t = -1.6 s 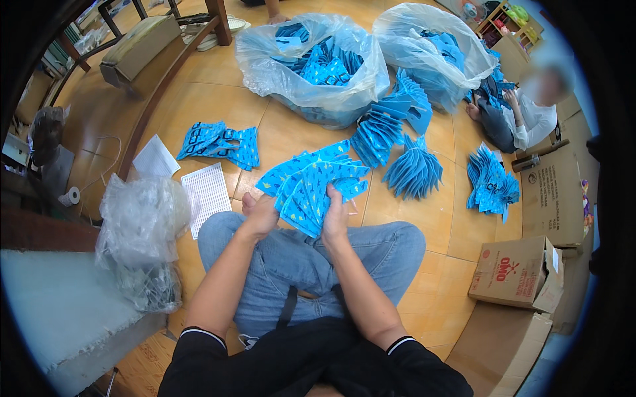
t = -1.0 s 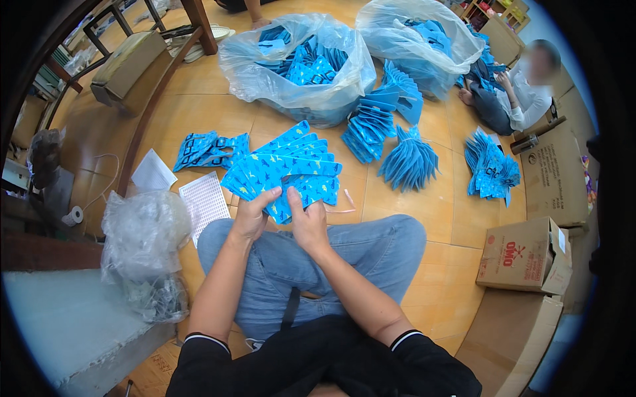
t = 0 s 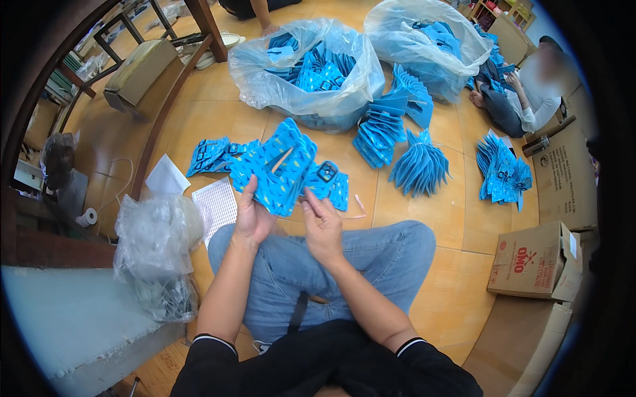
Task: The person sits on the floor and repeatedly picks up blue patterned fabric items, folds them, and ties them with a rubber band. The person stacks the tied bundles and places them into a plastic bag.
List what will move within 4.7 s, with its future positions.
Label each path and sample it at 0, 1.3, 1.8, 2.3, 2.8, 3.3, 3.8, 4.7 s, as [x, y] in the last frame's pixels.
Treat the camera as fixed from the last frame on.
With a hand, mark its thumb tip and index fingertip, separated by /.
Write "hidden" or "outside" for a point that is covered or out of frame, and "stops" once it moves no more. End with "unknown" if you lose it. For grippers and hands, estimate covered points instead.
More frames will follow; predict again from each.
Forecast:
stack of blue patterned fabric pieces: [275, 171] [271, 167] [267, 170] [271, 172] [265, 168] [288, 182] [257, 176] [237, 164]
blue fabric piece with buckles: [288, 164] [314, 167] [320, 185] [334, 189] [332, 192] hidden hidden hidden
left hand: [250, 176]/[269, 163] [242, 178]/[258, 166] [247, 179]/[251, 167] [259, 179]/[261, 169] [256, 177]/[258, 168] [287, 187]/[279, 172] [268, 178]/[267, 169] [264, 174]/[228, 167]
right hand: [305, 207]/[304, 194] [325, 192]/[322, 182] [335, 189]/[340, 185] [336, 191]/[347, 184] [334, 189]/[349, 177] [315, 207]/[317, 201] [300, 196]/[298, 186] [292, 185]/[296, 169]

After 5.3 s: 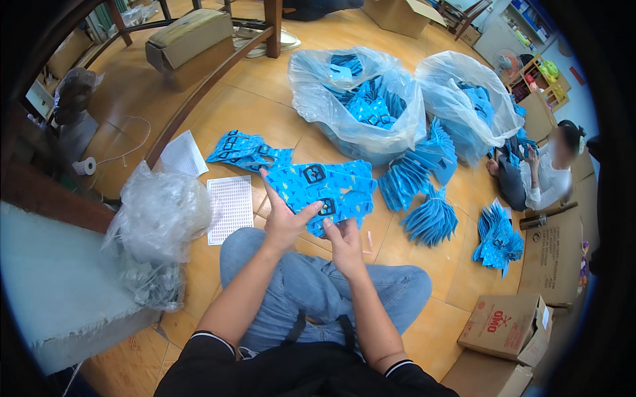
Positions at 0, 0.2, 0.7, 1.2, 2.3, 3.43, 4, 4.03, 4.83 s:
stack of blue patterned fabric pieces: [320, 194] [326, 197] [300, 184] [233, 120] [244, 114] stops
blue fabric piece with buckles: hidden hidden [340, 213] [340, 213] [348, 197] [383, 231] [339, 186] [335, 181] [304, 165]
blue fabric piece with buckles: hidden hidden hidden hidden hidden [403, 264] [400, 243] [400, 243] [395, 238]
left hand: [314, 201]/[266, 169] [306, 198]/[266, 176] [280, 188]/[272, 177] [224, 121]/[220, 120] [336, 198]/[335, 176] [344, 232]/[346, 212] [280, 207]/[289, 197] [274, 206]/[283, 195] [245, 201]/[261, 194]
right hand: [327, 221]/[331, 208] [322, 223]/[326, 213] [303, 261]/[304, 252] [304, 266]/[303, 259] [332, 252]/[333, 245] [425, 261]/[414, 261] [428, 268]/[427, 259] [428, 268]/[428, 259] [421, 264]/[422, 257]

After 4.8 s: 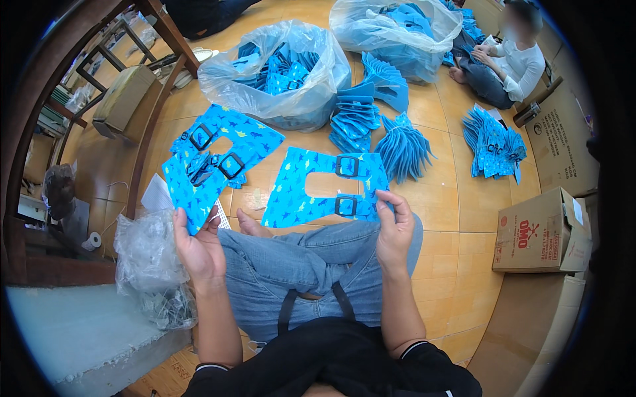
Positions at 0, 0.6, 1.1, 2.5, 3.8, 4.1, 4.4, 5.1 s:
blue fabric piece with buckles: [217, 161] [251, 167] [310, 205] [325, 181] [312, 184] stops
large bundle of blue fabric pieces: [286, 72] [286, 72] [286, 72] [286, 72] [302, 81] [301, 78] [294, 76] [286, 78]
left hand: [176, 211]/[190, 200] [195, 209]/[208, 195] [246, 211]/[263, 211] [283, 176]/[279, 168] [294, 175]/[290, 165] [292, 173]/[288, 163] [291, 171]/[287, 160] [188, 149]/[179, 163]
right hand: [379, 202]/[376, 194] [376, 202]/[372, 194] [372, 209]/[358, 197] [334, 191]/[350, 174] [309, 101]/[310, 88] [310, 96]/[312, 83] [310, 84]/[312, 66] [321, 222]/[325, 211]

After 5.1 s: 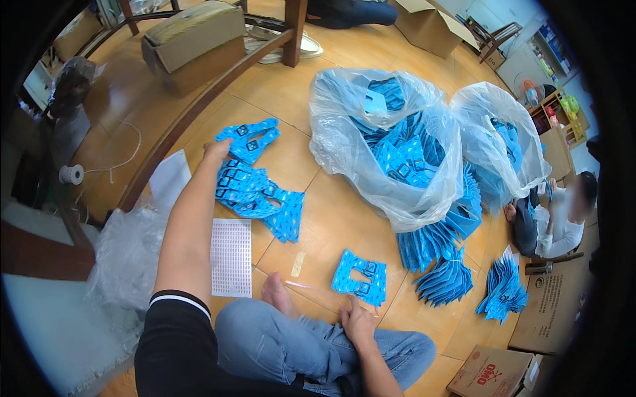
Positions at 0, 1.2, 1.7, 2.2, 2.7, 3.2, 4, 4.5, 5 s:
stack of blue patterned fabric pieces: [247, 139] [351, 335] [396, 378] [390, 387] [379, 394] [376, 389] outside [368, 376] [381, 390]
pink plastic string: [320, 290] [405, 317] [440, 378] outside [366, 390] [349, 373] [334, 383] [354, 370] [392, 372]
left hand: [233, 139]/[213, 145] [309, 332]/[337, 314] [368, 380]/[383, 355] [370, 383]/[373, 353] outside/[376, 390] [363, 385]/[358, 378] outside [363, 370]/[366, 366] [379, 381]/[384, 375]
right hand: [344, 309]/[351, 299] [394, 353]/[390, 341] [389, 385]/[395, 377] [381, 393]/[387, 383] [367, 387]/[381, 360] [359, 390]/[370, 357] [372, 367]/[370, 372] [382, 382]/[376, 380] [390, 393]/[395, 385]

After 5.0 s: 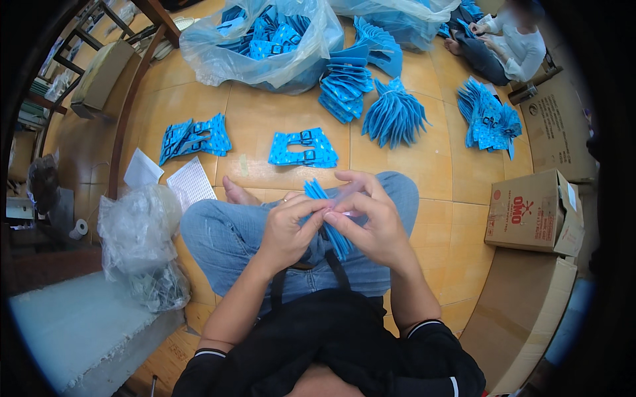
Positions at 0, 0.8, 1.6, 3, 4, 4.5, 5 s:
stack of blue patterned fabric pieces: [329, 223] [315, 219] [306, 250] [327, 235] [302, 219] [292, 253] [285, 262]
pink plastic string: [340, 203] [318, 212] [314, 225] [306, 205] [310, 215] [311, 246] [298, 255]
left hand: [327, 216]/[329, 207] [314, 209]/[322, 205] [314, 231]/[317, 224] [306, 205]/[304, 196] [313, 216]/[310, 215] [319, 233]/[315, 229] [311, 242]/[305, 238]
right hand: [329, 217]/[334, 209] [336, 211]/[334, 199] [325, 225]/[308, 210] [351, 205]/[342, 211] [328, 223]/[328, 216] [326, 225]/[317, 209] [325, 237]/[322, 229]

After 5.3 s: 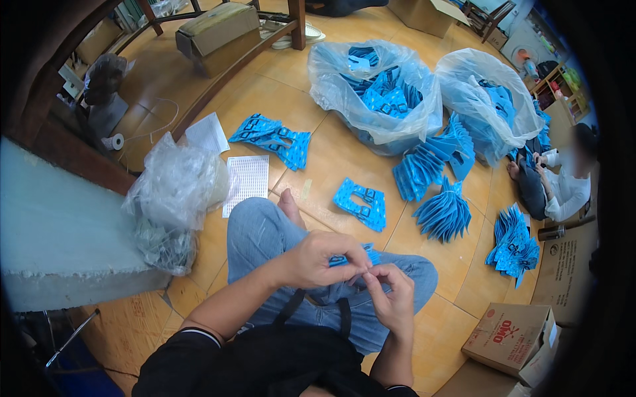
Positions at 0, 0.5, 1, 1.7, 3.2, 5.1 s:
stack of blue patterned fabric pieces: [353, 258] [357, 245] [356, 246] [349, 250] [258, 86] [258, 86]
pink plastic string: [362, 274] [344, 251] [342, 253] [341, 251] [264, 84] hidden
large bundle of blue fabric pieces: [387, 96] [387, 96] [387, 96] [387, 96] [387, 96] [450, 26]
left hand: [358, 270]/[361, 266] [335, 263]/[337, 250] [330, 258]/[328, 252] [321, 250]/[317, 253] [340, 164]/[342, 154] [350, 185]/[348, 167]
right hand: [364, 275]/[367, 272] [346, 259]/[346, 261] [348, 256]/[348, 258] [356, 255]/[356, 258] [365, 255]/[364, 257] [493, 45]/[489, 35]

